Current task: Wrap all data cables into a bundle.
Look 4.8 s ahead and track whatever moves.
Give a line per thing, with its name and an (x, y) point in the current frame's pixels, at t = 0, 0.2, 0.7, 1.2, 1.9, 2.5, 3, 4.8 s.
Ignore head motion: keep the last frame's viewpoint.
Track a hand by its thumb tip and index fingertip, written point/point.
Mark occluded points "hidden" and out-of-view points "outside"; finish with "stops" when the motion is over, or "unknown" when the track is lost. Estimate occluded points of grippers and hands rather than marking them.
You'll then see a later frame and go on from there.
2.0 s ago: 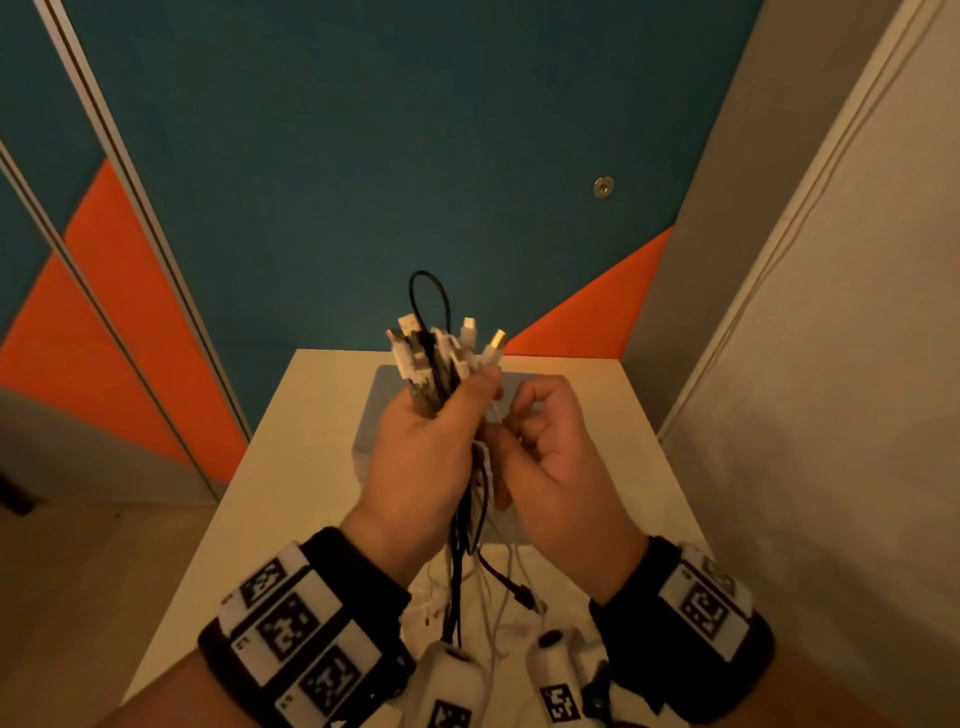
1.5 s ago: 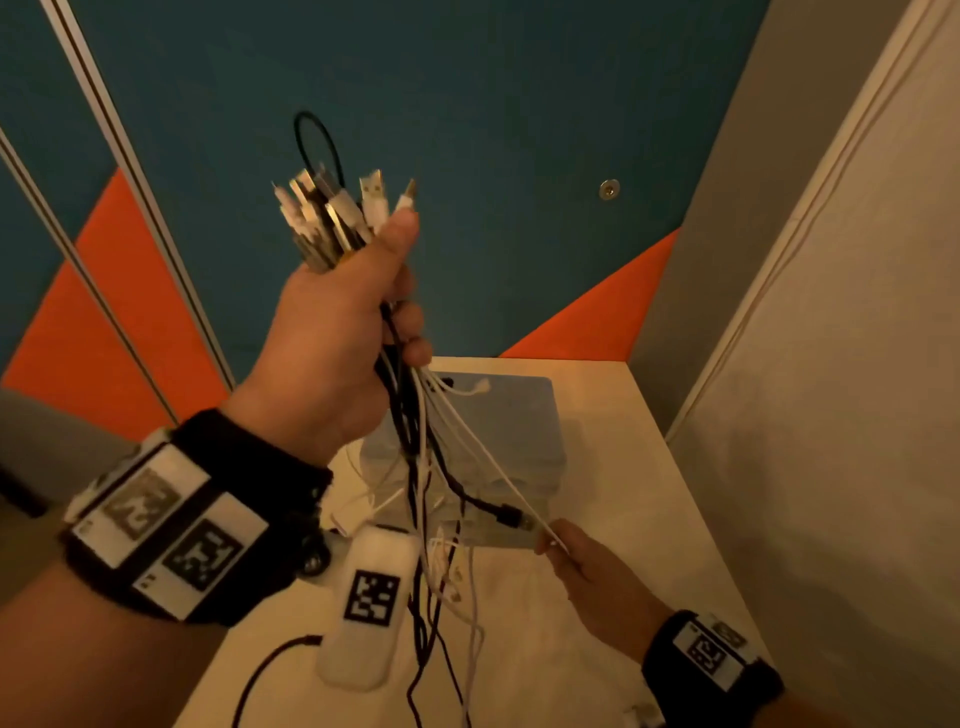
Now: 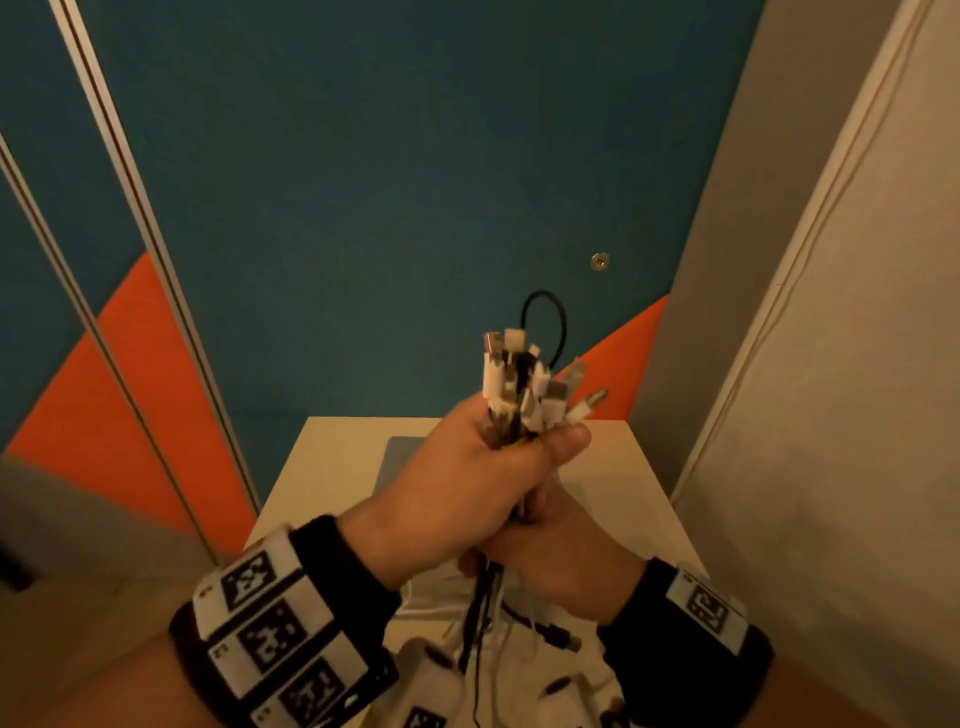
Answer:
bundle of black and white data cables: (507, 488) (507, 467) (511, 448) (526, 425) (540, 328) (547, 304) (578, 271) (513, 296)
left hand: (575, 422)/(555, 474) (571, 377)/(558, 413) (577, 346)/(583, 353) (588, 366)/(574, 347) (583, 390)/(558, 403) (571, 432)/(568, 403) (570, 371)/(545, 336) (559, 134)/(541, 158)
right hand: (458, 525)/(455, 519) (461, 496)/(472, 490) (464, 471)/(461, 406) (503, 379)/(483, 385) (504, 196)/(542, 228) (526, 136)/(554, 167) (569, 59)/(603, 93) (458, 430)/(462, 413)

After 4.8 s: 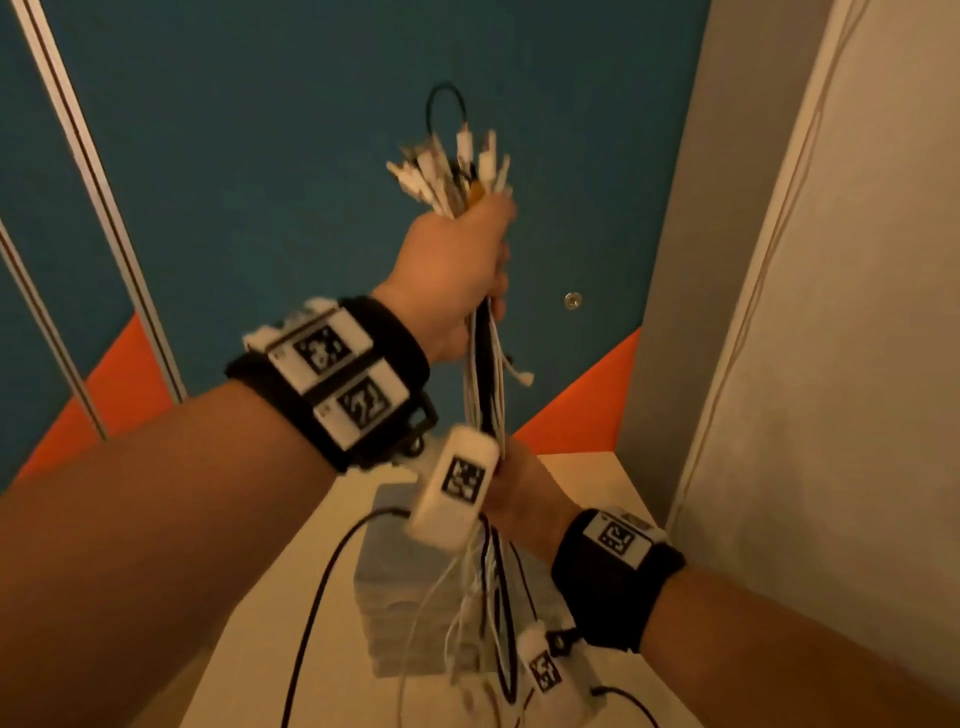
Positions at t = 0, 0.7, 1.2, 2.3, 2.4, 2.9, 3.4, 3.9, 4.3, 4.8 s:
bundle of black and white data cables: (480, 345) (501, 374) (479, 371) (475, 403) (465, 419) (460, 437) (459, 398) (473, 439) (471, 466) (455, 474)
left hand: (509, 206)/(493, 229) (547, 260)/(519, 301) (517, 233)/(497, 261) (442, 508)/(426, 498) (461, 463)/(462, 405) (450, 445)/(440, 454) (464, 418)/(440, 421) (550, 501)/(496, 398) (518, 481)/(509, 428) (486, 480)/(493, 470)
right hand: (438, 471)/(442, 455) (453, 414)/(462, 359) (442, 438)/(435, 432) (482, 439)/(488, 450) (481, 451)/(495, 459) (466, 460)/(474, 469) (481, 410)/(481, 422) (485, 401)/(461, 393) (466, 418)/(439, 403) (449, 445)/(438, 346)

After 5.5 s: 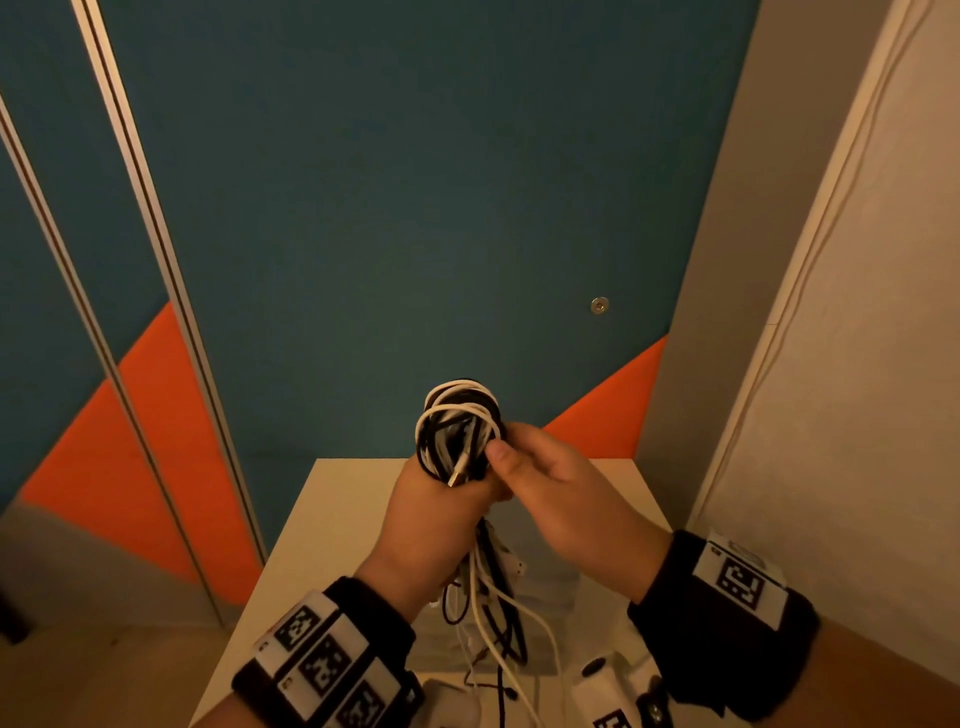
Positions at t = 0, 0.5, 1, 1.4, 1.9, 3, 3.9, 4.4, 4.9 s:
bundle of black and white data cables: (466, 473) (494, 475) (469, 477) (473, 473) (463, 467) (430, 460) (434, 438) (440, 438) (433, 464)
left hand: (504, 468)/(512, 448) (524, 492)/(526, 427) (501, 457)/(504, 459) (516, 444)/(497, 461) (510, 430)/(486, 450) (473, 400)/(450, 421) (495, 416)/(458, 435) (490, 379)/(457, 416) (473, 408)/(436, 429)
right hand: (485, 435)/(466, 435) (483, 457)/(470, 441) (452, 566)/(479, 460) (454, 579)/(453, 555) (439, 576)/(454, 530) (414, 664)/(424, 660) (498, 664)/(502, 508) (426, 642)/(425, 546) (435, 637)/(434, 645)

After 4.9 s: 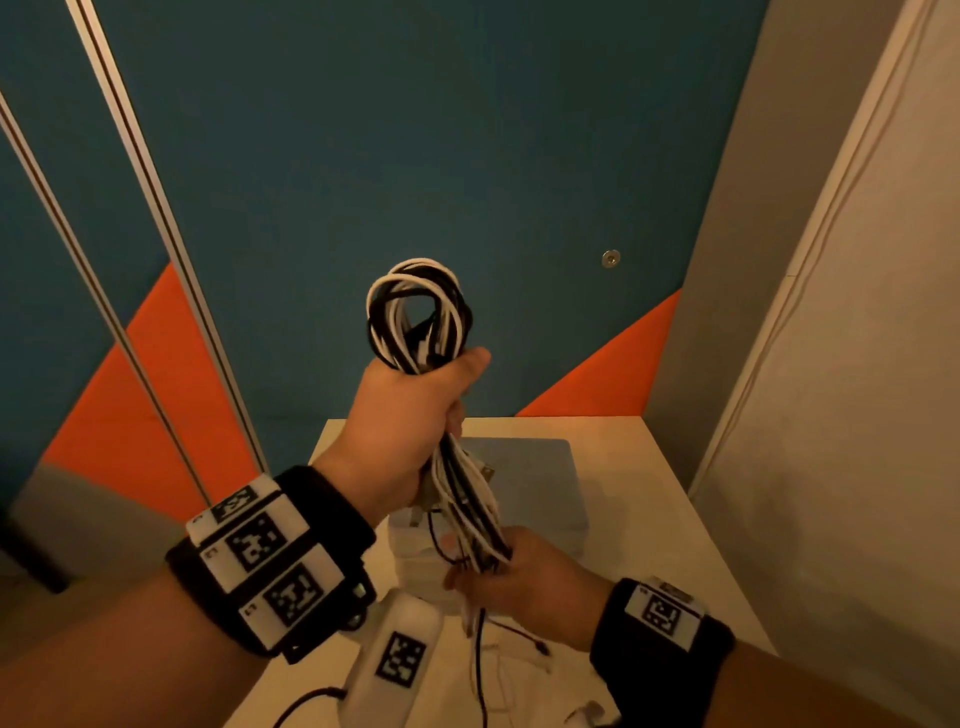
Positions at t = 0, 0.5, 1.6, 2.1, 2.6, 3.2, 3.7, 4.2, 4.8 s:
bundle of black and white data cables: (441, 413) (510, 487) (472, 486) (465, 480) (482, 464) (481, 471) (466, 426) (457, 407) (382, 365)
left hand: (481, 356)/(444, 376) (546, 551)/(538, 469) (498, 503)/(506, 488) (498, 484)/(511, 452) (542, 483)/(532, 434) (523, 483)/(530, 457) (500, 424)/(494, 380) (500, 399)/(488, 401) (424, 361)/(408, 377)
right hand: (448, 578)/(446, 586) (500, 518)/(487, 498) (511, 528)/(496, 490) (532, 436)/(521, 433) (523, 400)/(518, 393) (510, 428)/(476, 379) (459, 532)/(493, 401) (457, 566)/(512, 430) (515, 582)/(522, 600)

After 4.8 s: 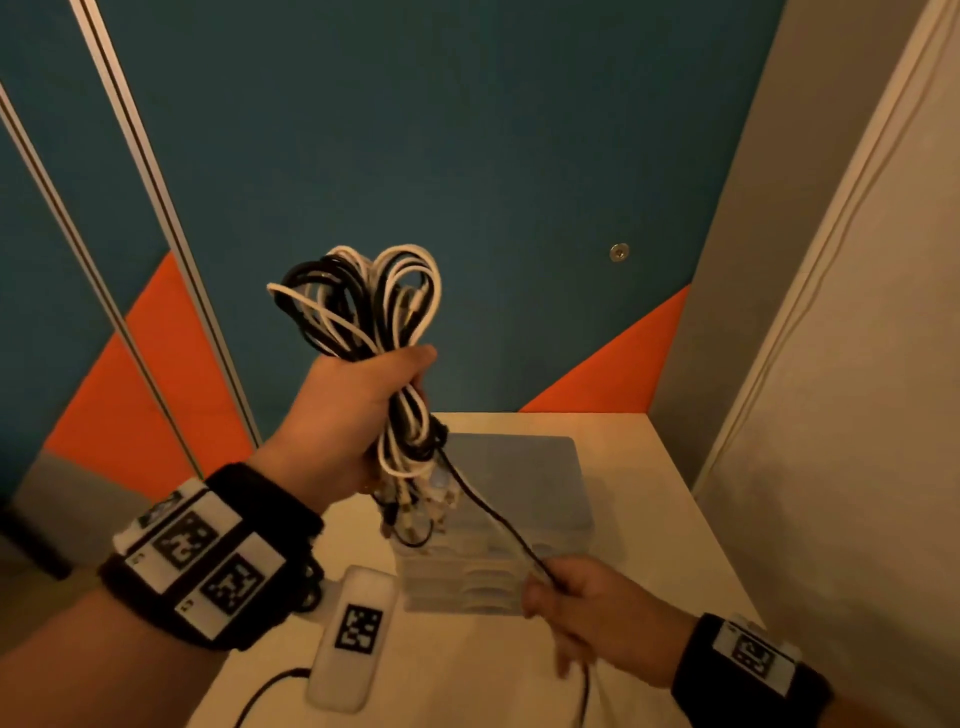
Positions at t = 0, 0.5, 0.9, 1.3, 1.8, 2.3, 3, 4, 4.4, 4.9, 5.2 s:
bundle of black and white data cables: (384, 360) (459, 463) (487, 474) (456, 452) (503, 470) (507, 457) (482, 447) (498, 473) (447, 436) (480, 452) (473, 454)
left hand: (428, 357)/(411, 374) (527, 486)/(532, 405) (549, 490)/(550, 462) (493, 444)/(493, 449) (565, 472)/(554, 427) (547, 479)/(565, 431) (521, 448)/(530, 418) (547, 483)/(555, 480) (485, 424)/(489, 416) (536, 471)/(529, 415) (525, 459)/(530, 445)
right hand: (520, 586)/(527, 606) (568, 451)/(584, 492) (533, 425)/(549, 463) (533, 461)/(526, 496) (570, 386)/(509, 387) (578, 399)/(516, 366) (481, 558)/(508, 425) (554, 425)/(542, 442) (559, 480)/(545, 499) (523, 433)/(512, 430) (513, 442)/(514, 428)

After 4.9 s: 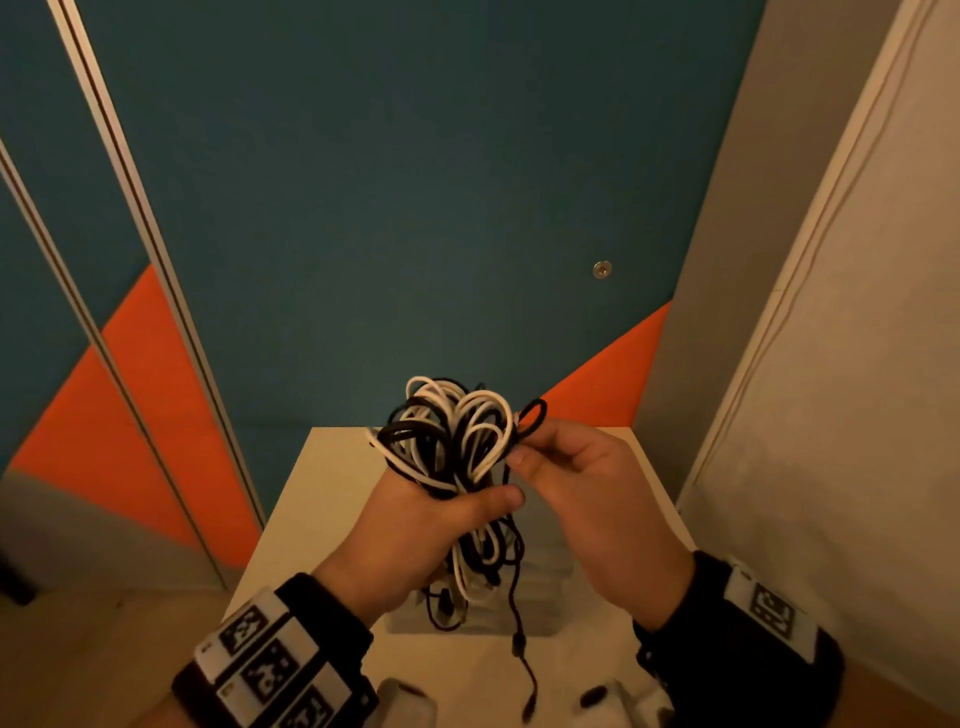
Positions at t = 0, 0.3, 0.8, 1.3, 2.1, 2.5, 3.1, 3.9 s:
bundle of black and white data cables: (462, 473) (456, 475) (406, 430) (460, 501) (459, 514) (433, 485) (465, 498) (471, 505)
left hand: (518, 491)/(511, 435) (507, 480)/(512, 465) (454, 415)/(442, 440) (520, 514)/(508, 449) (503, 515)/(514, 480) (468, 492)/(482, 482) (504, 488)/(506, 468) (513, 502)/(513, 481)
right hand: (505, 453)/(494, 450) (496, 462)/(496, 448) (521, 580)/(501, 594) (531, 462)/(503, 457) (524, 462)/(513, 456) (479, 653)/(480, 607) (527, 513)/(524, 498) (538, 526)/(507, 529)

